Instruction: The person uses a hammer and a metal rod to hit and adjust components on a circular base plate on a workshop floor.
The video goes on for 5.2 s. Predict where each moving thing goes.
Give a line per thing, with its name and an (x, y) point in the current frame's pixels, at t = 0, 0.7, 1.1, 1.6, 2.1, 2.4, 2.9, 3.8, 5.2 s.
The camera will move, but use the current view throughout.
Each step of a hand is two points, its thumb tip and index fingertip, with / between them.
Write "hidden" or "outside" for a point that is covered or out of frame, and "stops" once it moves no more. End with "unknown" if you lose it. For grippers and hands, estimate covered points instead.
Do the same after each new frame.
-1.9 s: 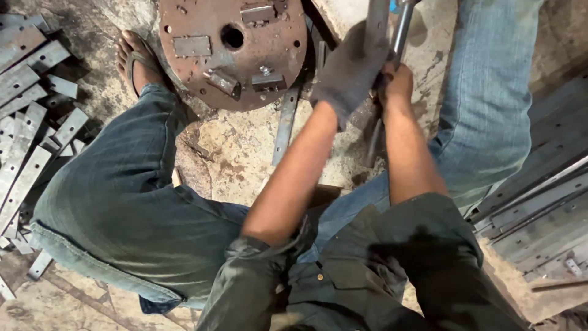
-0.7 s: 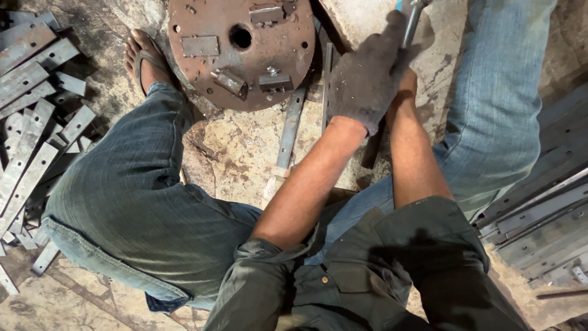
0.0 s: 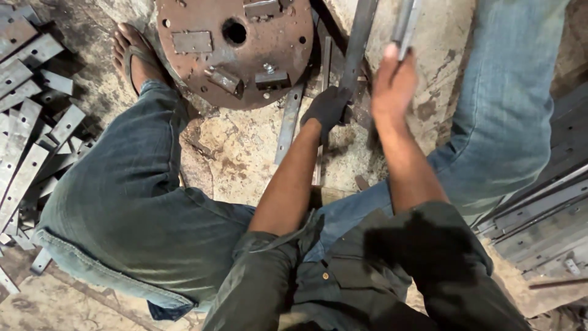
blue-headed hammer with steel handle: (401, 48) (394, 62) (393, 54) (406, 38) (405, 62) (423, 51) (398, 48) (407, 54) (436, 50)
long flat steel bar with holes: (361, 28) (359, 14) (375, 16) (410, 11) (367, 23) (366, 40) (365, 43) (396, 12) (374, 43)
left hand: (349, 90)/(348, 102) (329, 92)/(345, 103) (360, 74)/(385, 87) (393, 35)/(429, 52) (343, 95)/(349, 107) (342, 122)/(346, 143) (339, 127)/(343, 145) (364, 51)/(417, 66) (347, 126)/(354, 139)
right hand: (390, 48)/(382, 61) (394, 47)/(380, 74) (392, 44)/(382, 73) (400, 58)/(381, 65) (401, 58)/(392, 78) (414, 48)/(406, 51) (394, 37)/(385, 55) (393, 54)/(419, 59) (424, 51)/(413, 56)

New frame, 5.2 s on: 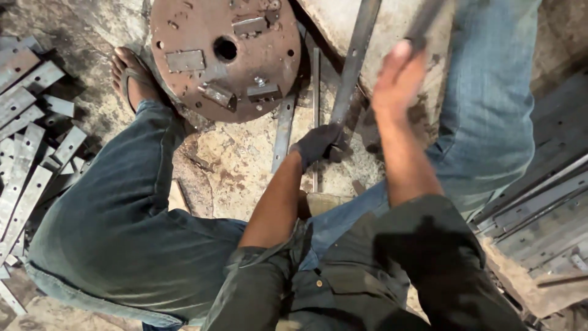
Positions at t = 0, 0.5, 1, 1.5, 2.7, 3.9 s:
blue-headed hammer with steel handle: (415, 44) (417, 45) (406, 47) (381, 67) (390, 70) (377, 78)
long flat steel bar with holes: (359, 41) (366, 43) (360, 38) (362, 33) (367, 21) (358, 51)
left hand: (338, 124)/(346, 137) (337, 142)/(343, 154) (335, 138)/(340, 153) (340, 119)/(346, 133) (358, 54)/(373, 80) (336, 152)/(338, 145)
right hand: (403, 45)/(394, 51) (413, 36)/(398, 51) (404, 48)/(390, 67) (381, 54)/(370, 79) (386, 59)/(376, 73) (369, 65)/(368, 83)

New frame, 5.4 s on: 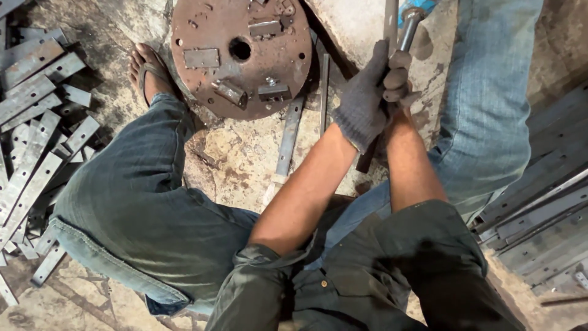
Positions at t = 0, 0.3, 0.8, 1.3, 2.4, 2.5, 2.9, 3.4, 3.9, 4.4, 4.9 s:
blue-headed hammer with steel handle: (402, 52) (401, 54) (394, 86) (378, 91) (413, 83) (411, 85) (405, 102) (405, 102) (405, 102) (402, 91) (394, 82)
long flat steel bar with holes: (391, 18) (391, 22) (378, 34) (367, 51) (363, 33) (366, 27) (407, 28) (396, 95) (402, 76) (366, 36) (367, 31)
left hand: (381, 43)/(394, 66) (381, 42)/(397, 62) (368, 67)/(377, 82) (355, 99)/(357, 107) (346, 105)/(348, 118) (349, 89)/(355, 100) (412, 93)/(403, 110) (358, 113)/(333, 93) (349, 153)/(355, 139) (352, 71)/(373, 102) (359, 44)/(388, 66)
right hand: (386, 70)/(380, 78) (389, 73)/(384, 76) (394, 79)/(381, 88) (376, 81)/(371, 98) (403, 75)/(411, 85) (400, 79)/(415, 84) (404, 52)/(415, 36) (415, 92)/(431, 87) (410, 65)/(416, 71) (405, 58)/(411, 51) (381, 89)/(404, 87)

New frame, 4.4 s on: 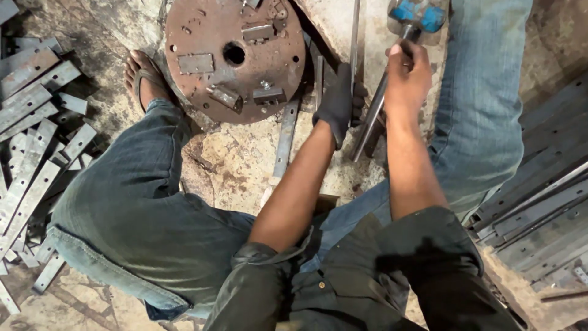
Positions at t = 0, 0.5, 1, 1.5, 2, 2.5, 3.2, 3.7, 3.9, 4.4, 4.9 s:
blue-headed hammer with steel handle: (389, 74) (385, 72) (388, 73) (380, 52) (380, 70) (395, 76) (389, 66) (414, 47) (375, 62) (381, 57) (402, 68)
long flat steel bar with holes: (356, 28) (356, 21) (353, 31) (360, 48) (362, 56) (364, 27) (365, 23) (355, 37) (353, 42) (360, 48) (356, 51)
left hand: (343, 63)/(365, 94) (349, 34)/(377, 55) (338, 103)/(341, 118) (340, 124)/(339, 139) (348, 139)/(344, 151) (346, 83)/(365, 100) (358, 53)/(381, 73) (337, 106)/(337, 112) (338, 108)/(338, 120) (341, 137)/(341, 145) (341, 143)/(335, 154)
right hand: (395, 48)/(400, 42) (374, 83)/(396, 80) (382, 77)/(378, 84) (372, 51)/(374, 69) (375, 65)/(373, 75) (392, 64)/(381, 86) (383, 58)/(370, 75) (399, 53)/(392, 59) (370, 54)/(368, 78) (377, 49)/(373, 69) (393, 61)/(399, 74)

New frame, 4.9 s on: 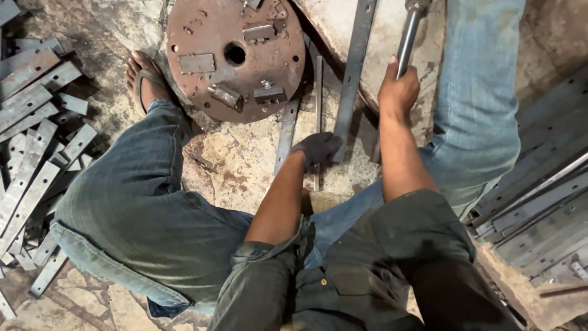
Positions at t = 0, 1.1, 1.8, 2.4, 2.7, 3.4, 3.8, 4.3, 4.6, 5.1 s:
blue-headed hammer with steel handle: (402, 63) (408, 48) stops
long flat steel bar with holes: (357, 48) (365, 66) (383, 59) (375, 54) (377, 53) (382, 54) (381, 50) (384, 50) (384, 50) (380, 52)
thin square metal rod: (319, 122) (323, 123) (345, 62) (357, 62) (358, 61) (363, 59) (362, 58) (364, 57) (364, 57) (361, 61)
left hand: (342, 140)/(336, 151) (321, 140)/(318, 135) (353, 75)/(357, 63) (359, 54)/(362, 40) (359, 52)/(363, 42) (363, 53)/(367, 43) (363, 53)/(366, 42) (365, 53)/(370, 45) (365, 53)/(369, 42) (361, 55)/(363, 42)
right hand: (393, 58)/(399, 71) (363, 74)/(366, 78) (378, 73)/(386, 56) (371, 67)/(378, 55) (373, 64)/(379, 54) (379, 61)/(383, 51) (379, 58)/(385, 46) (381, 59)/(386, 46) (381, 58)/(387, 45) (378, 59)/(381, 40)

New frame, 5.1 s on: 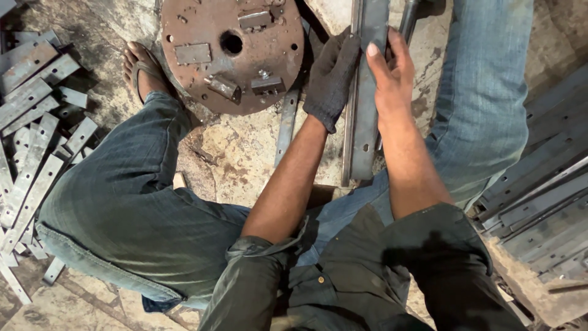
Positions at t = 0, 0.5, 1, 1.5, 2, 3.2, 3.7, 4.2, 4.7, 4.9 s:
long flat steel bar with holes: (373, 41) (399, 35) (366, 41) (370, 40) (368, 40) (369, 46) (371, 43) stops
left hand: (354, 44)/(357, 30) (348, 35)/(356, 24) (346, 35)/(352, 25) (351, 39)/(354, 28) stops
right hand: (371, 48)/(375, 28) (422, 44)/(391, 32) (359, 52)/(381, 21) (365, 52)/(386, 18) stops

